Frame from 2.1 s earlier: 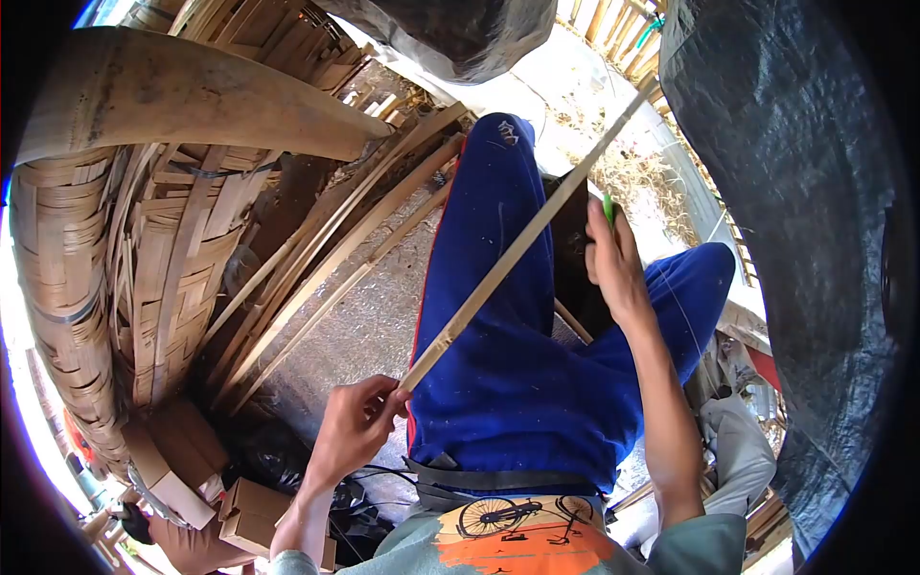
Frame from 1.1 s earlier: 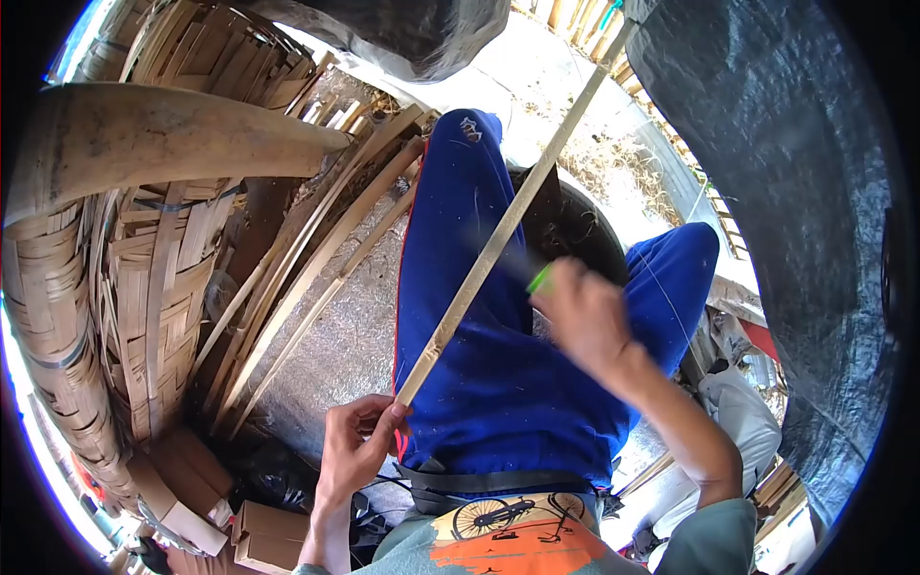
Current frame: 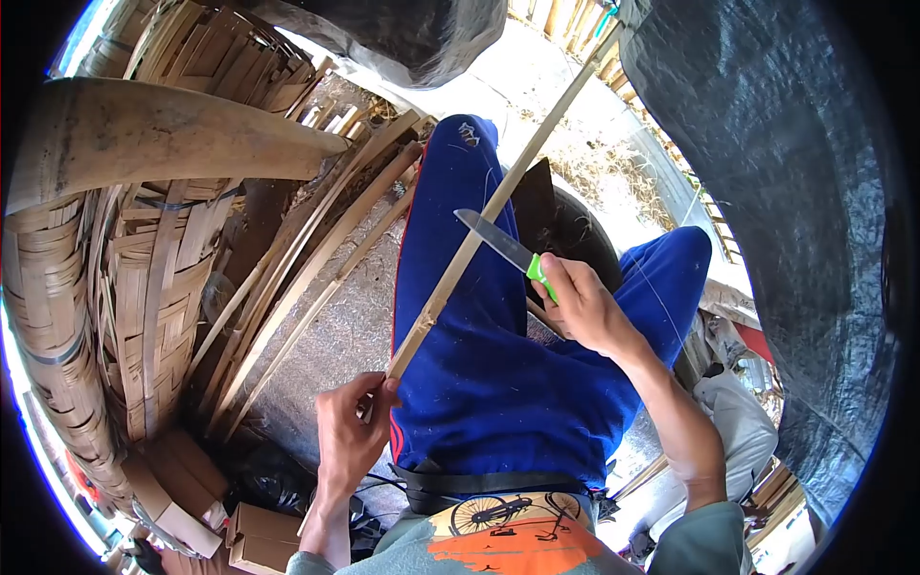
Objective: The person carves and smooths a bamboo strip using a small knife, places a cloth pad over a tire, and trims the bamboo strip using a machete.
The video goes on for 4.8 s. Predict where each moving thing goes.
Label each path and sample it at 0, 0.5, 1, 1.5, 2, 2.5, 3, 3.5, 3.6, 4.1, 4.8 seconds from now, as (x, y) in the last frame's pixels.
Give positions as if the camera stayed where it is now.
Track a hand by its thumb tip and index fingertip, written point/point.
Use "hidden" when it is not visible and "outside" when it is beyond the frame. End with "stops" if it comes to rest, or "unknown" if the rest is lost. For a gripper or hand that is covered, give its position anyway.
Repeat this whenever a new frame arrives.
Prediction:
long thin bamboo strip: (471, 244) (469, 255) (472, 252) (472, 256) (460, 246) (454, 235) (500, 203) (458, 250) (465, 246) (485, 257) (490, 225)
small green-handled knife: (523, 260) (510, 282) (534, 237) (529, 234) (543, 172) (626, 202) (632, 134) (564, 116) (566, 115) (576, 183) (583, 167)
left hand: (392, 382)/(392, 384) (395, 383)/(391, 380) (394, 383)/(392, 382) (389, 388)/(387, 389) (386, 381)/(382, 382) (375, 383)/(377, 387) (358, 429)/(364, 434) (385, 376)/(425, 368) (407, 363)/(439, 367) (435, 361)/(442, 367) (399, 381)/(426, 406)
right hand: (554, 245)/(550, 288) (533, 267)/(540, 314) (543, 261)/(555, 261) (540, 252)/(563, 245) (481, 212)/(517, 213) (585, 223)/(604, 197) (573, 132)/(590, 155) (519, 134)/(542, 140) (528, 136)/(544, 143) (560, 214)/(591, 218) (575, 192)/(599, 184)

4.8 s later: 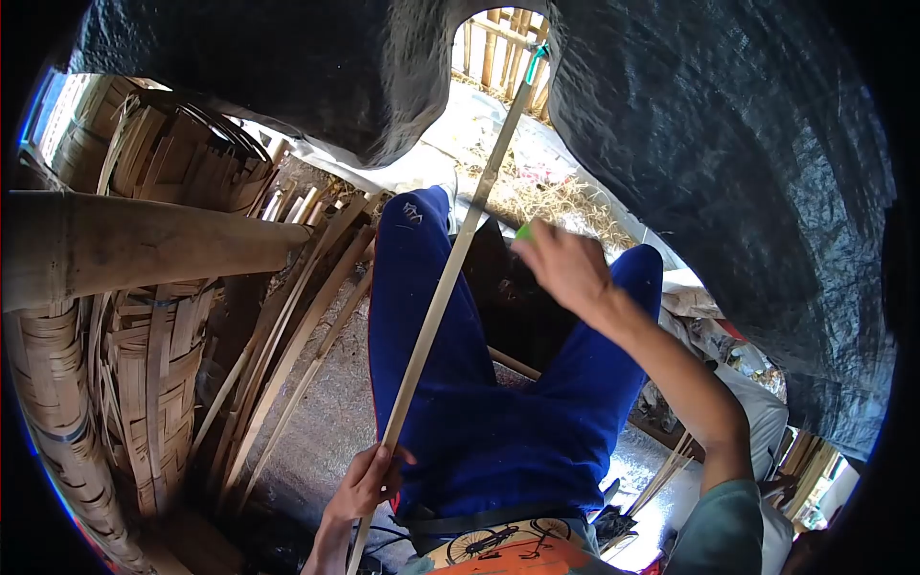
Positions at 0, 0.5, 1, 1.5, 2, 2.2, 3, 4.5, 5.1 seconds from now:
long thin bamboo strip: (443, 295) (447, 288) (443, 299) (434, 302) (422, 319) (424, 366) (425, 339) (422, 323) (411, 337)
small green-handled knife: (517, 227) (520, 214) (459, 325) (511, 202) (452, 244) (341, 340) (351, 375) stops
machete: hidden hidden hidden hidden hidden hidden hidden (695, 490) (516, 268)
left hand: (384, 443)/(413, 462) (387, 437)/(417, 457) (395, 419)/(427, 442) (389, 429)/(412, 446) (390, 433)/(414, 448) (400, 439)/(423, 451) (399, 423)/(425, 438) (395, 414)/(411, 431) (395, 418)/(411, 433)
right hand: (514, 252)/(536, 238) (507, 253)/(531, 241) (476, 323)/(499, 303) (509, 220)/(525, 215) (470, 252)/(471, 241) (359, 327)/(346, 316) (679, 428)/(698, 414) (707, 494)/(718, 480) outside

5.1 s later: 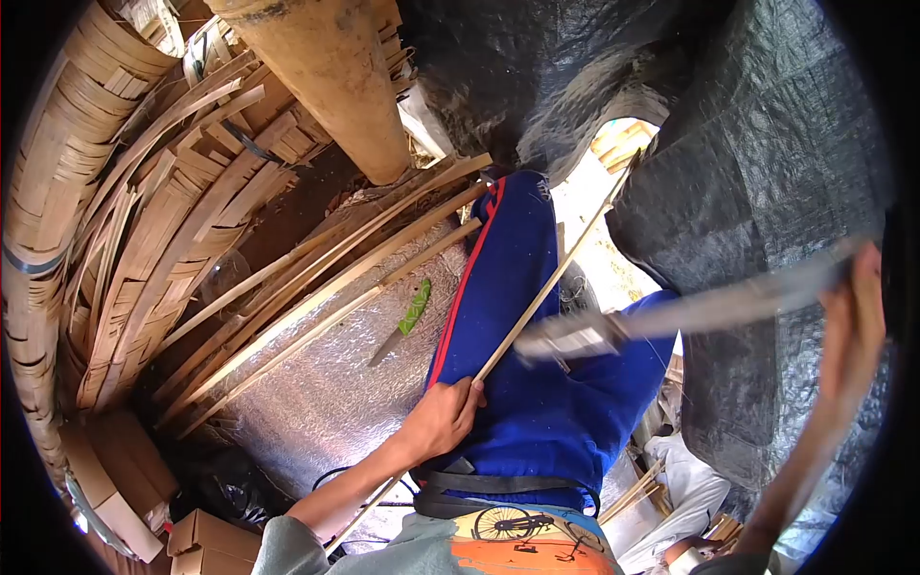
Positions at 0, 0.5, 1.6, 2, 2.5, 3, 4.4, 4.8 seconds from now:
long thin bamboo strip: (523, 321) (504, 345) (532, 303) (526, 298) (518, 273) (484, 224) (433, 173) (478, 199)
machete: (690, 313) (400, 306) (387, 341) stops
dark patterned cloth: hidden hidden hidden hidden (588, 540) (715, 471) (511, 292) (502, 309)
left hand: (481, 385)/(477, 403) (478, 386)/(478, 403) (475, 379)/(473, 407) (453, 385)/(455, 414) (443, 364)/(444, 395) (402, 350)/(418, 390) (320, 390)/(342, 429) (357, 390)/(370, 428)
right hand: (846, 259)/(843, 239) (430, 236)/(434, 244) (578, 511)/(594, 509) (581, 527)/(595, 521) (609, 535)/(619, 521) (757, 487)/(772, 470) (434, 390)/(416, 360) (473, 389)/(467, 348)

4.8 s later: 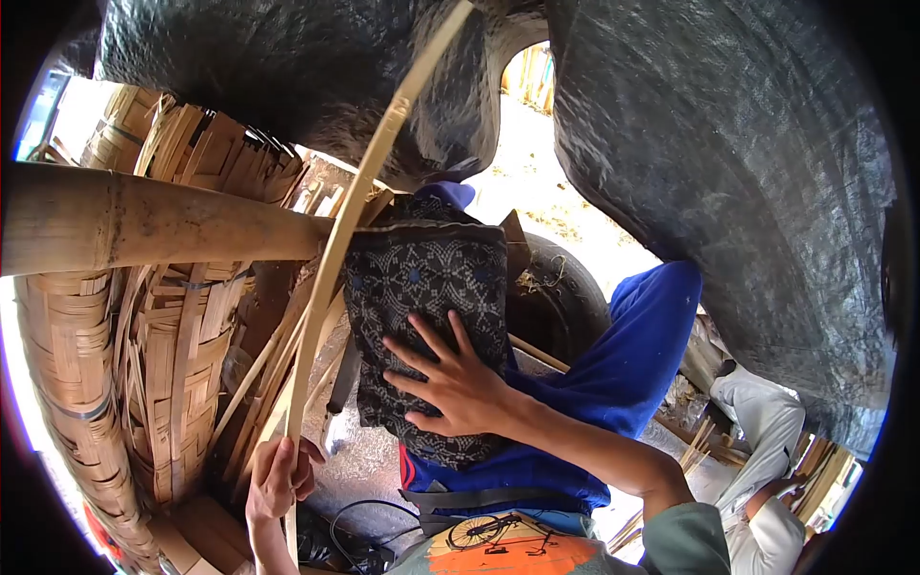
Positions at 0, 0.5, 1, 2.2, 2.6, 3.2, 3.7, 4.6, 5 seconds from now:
long thin bamboo strip: (335, 252) (353, 367) (286, 256) (362, 197) (283, 296) (234, 204) (474, 17) (477, 7) (494, 56)
machete: (344, 381) (344, 381) (344, 381) (344, 381) (344, 381) (308, 430) (479, 495) (535, 422) (545, 427)
left hand: (279, 437)/(317, 464) (244, 471)/(253, 477) (102, 392)/(81, 325) unknown
right hand: (412, 413)/(394, 377) (372, 333)/(360, 303) (360, 235)/(357, 230) (492, 271)/(514, 227) (317, 428)/(316, 422) (310, 450)/(293, 443) (505, 555)/(525, 548) (695, 463)/(632, 446) (634, 489)/(624, 475)

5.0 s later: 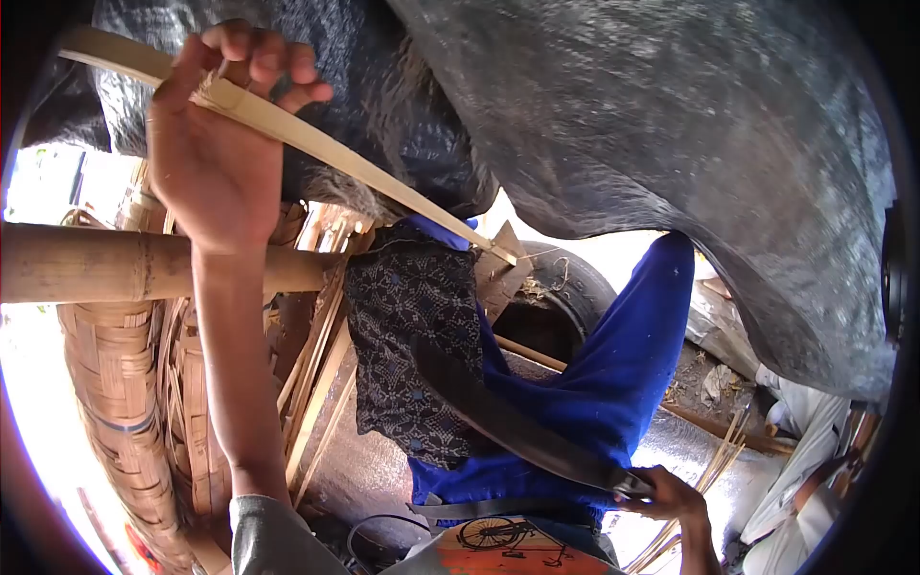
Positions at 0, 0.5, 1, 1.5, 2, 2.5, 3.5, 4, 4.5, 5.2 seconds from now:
long thin bamboo strip: (316, 144) (336, 184) (335, 198) (345, 217) (394, 229) (409, 227) (427, 187) (442, 191) (447, 193) (436, 191)
machete: (525, 438) (545, 327) (543, 299) (522, 284) (484, 271) (493, 264) (504, 258) (496, 240) (484, 229) (476, 214)
left hand: (171, 66)/(229, 56) (247, 131)/(271, 178) (265, 157)/(306, 209) (299, 163)/(320, 225) (327, 179)/(344, 237) (339, 179)/(352, 234) (399, 121)/(409, 178) (393, 130)/(404, 187) (391, 133)/(402, 192) (379, 122)/(393, 180)
right hand: (617, 507)/(616, 488) (621, 421)/(633, 410) (596, 409)/(592, 374) (555, 380)/(567, 361) (518, 357)/(531, 354) (530, 341)/(534, 331) (534, 341)/(539, 323) (531, 329)/(531, 307) (519, 336)/(521, 328) (519, 321)/(524, 310)

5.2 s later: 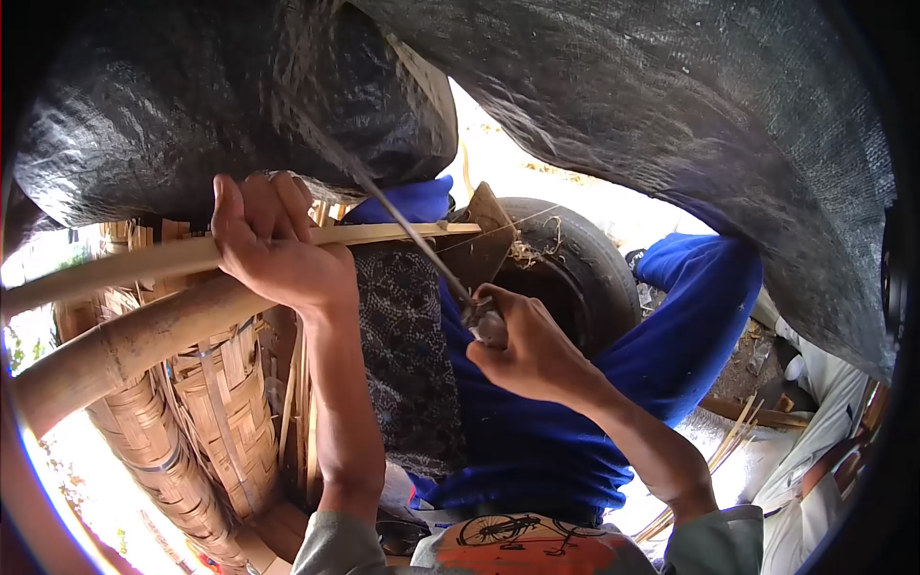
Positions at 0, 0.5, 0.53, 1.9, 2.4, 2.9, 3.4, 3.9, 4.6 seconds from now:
long thin bamboo strip: (313, 237) (309, 245) (309, 243) (300, 245) (297, 241) (298, 238) (287, 238) (293, 235) (305, 235)
machete: (402, 223) (386, 208) (386, 208) (447, 244) (449, 254) (422, 225) (415, 235) (450, 249) (403, 218)
left hand: (210, 182)/(254, 245) (207, 199)/(250, 260) (205, 195)/(248, 255) (201, 194)/(237, 253) (195, 197)/(229, 250) (199, 193)/(230, 247) (194, 195)/(228, 249) (197, 188)/(229, 241) (204, 186)/(236, 244)
right hand: (480, 343)/(486, 328) (463, 339)/(471, 326) (461, 344)/(470, 330) (488, 346)/(498, 335) (499, 355)/(509, 334) (478, 354)/(486, 336) (475, 346)/(476, 328) (490, 336)/(490, 330) (478, 334)/(482, 327)

